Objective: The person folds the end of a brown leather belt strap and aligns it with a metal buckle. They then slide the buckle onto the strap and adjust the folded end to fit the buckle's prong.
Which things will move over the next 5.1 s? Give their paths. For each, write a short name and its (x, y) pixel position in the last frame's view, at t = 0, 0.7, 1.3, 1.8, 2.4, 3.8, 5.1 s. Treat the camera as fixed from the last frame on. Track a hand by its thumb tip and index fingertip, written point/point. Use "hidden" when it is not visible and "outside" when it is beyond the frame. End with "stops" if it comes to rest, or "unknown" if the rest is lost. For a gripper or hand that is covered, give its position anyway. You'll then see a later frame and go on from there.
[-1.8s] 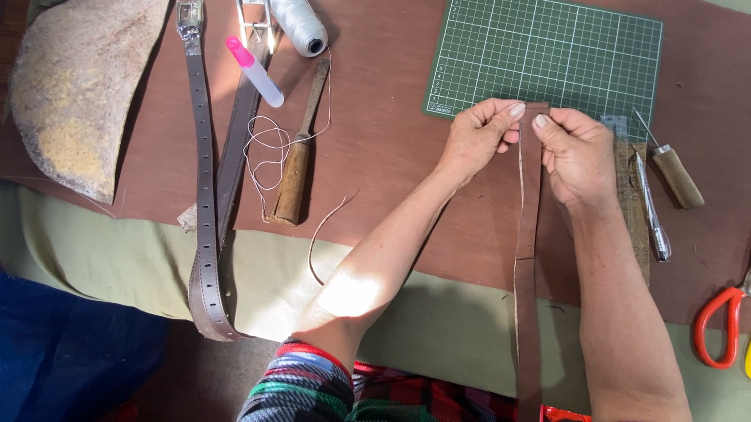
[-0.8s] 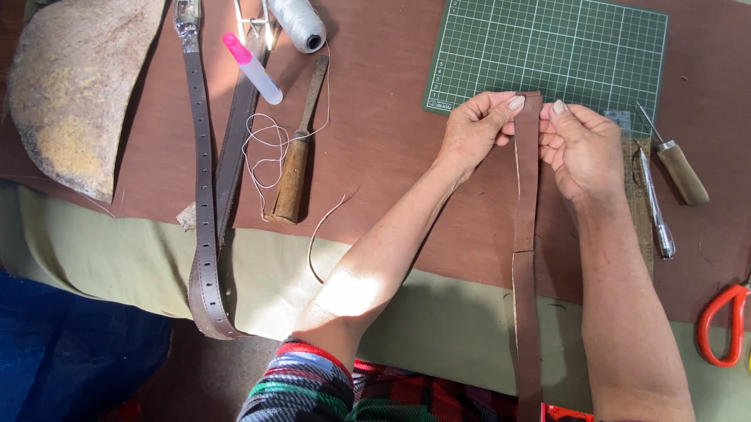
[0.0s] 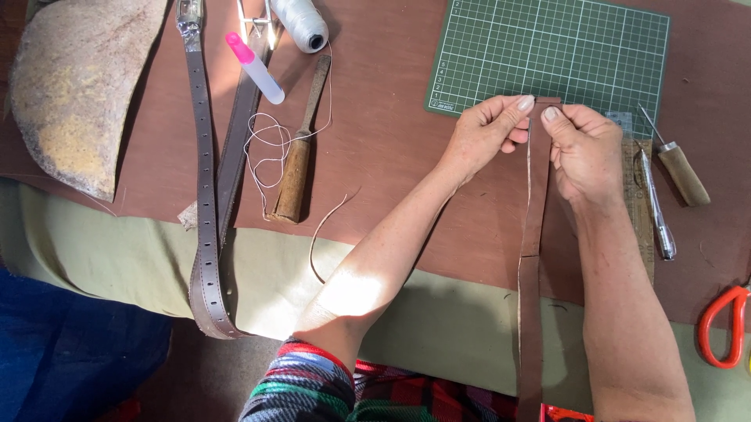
long brown leather strap: (529, 266) (526, 259) (526, 258) (524, 273) (515, 272) (518, 268) (521, 284)
thin curved leather scrap: (317, 230) (317, 230) (317, 230) (317, 230) (317, 230) (288, 181) (297, 183)
left hand: (531, 102)/(537, 105) (530, 106)/(529, 102) (527, 105)/(529, 102) (526, 110)/(526, 106) (519, 110)/(522, 110) (523, 127)/(517, 135) (526, 125)/(522, 129)
right hand: (543, 111)/(541, 107) (552, 98)/(527, 102) (520, 126)/(517, 110) (519, 151)/(525, 147) (515, 182)/(533, 171) (336, 191)/(341, 166) (503, 188)/(519, 187)

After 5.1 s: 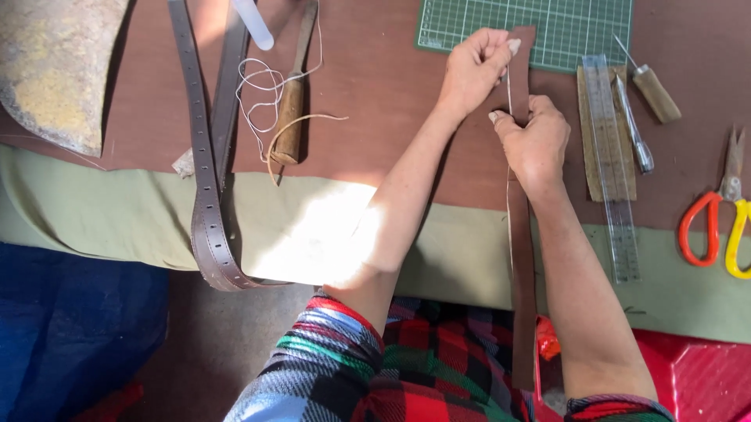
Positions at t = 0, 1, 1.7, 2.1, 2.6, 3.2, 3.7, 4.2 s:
long brown leather strap: (519, 205) (528, 192) (509, 169) (509, 165) (495, 170) (484, 167) (480, 172) (477, 176)
right hand: (497, 113)/(511, 111) (511, 237)/(521, 214) (520, 268)/(508, 257) (501, 294)/(509, 269) (507, 306)/(498, 281) (508, 323)/(493, 312) (500, 337)/(483, 327) (496, 336)/(482, 331)

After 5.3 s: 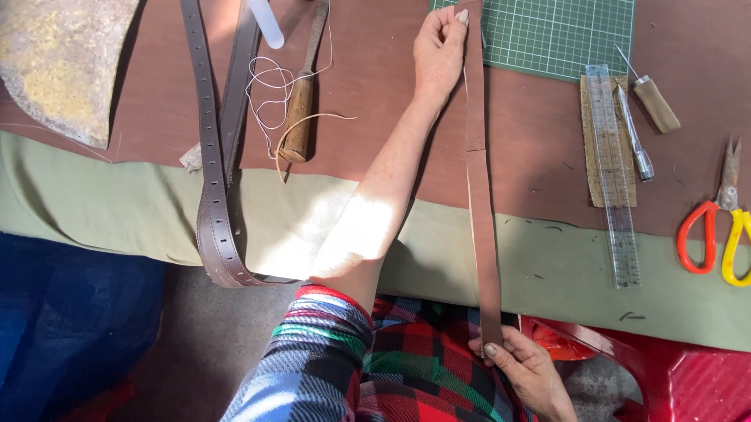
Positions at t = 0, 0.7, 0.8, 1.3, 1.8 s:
left hand: (463, 14)/(461, 30) (479, 19)/(478, 23) (478, 19)/(478, 20) (480, 28)/(480, 19) (478, 20)/(480, 22)
right hand: (488, 345)/(476, 334) (489, 93)/(512, 78) (470, 81)/(501, 66) (466, 70)/(490, 70) (466, 70)/(499, 51)

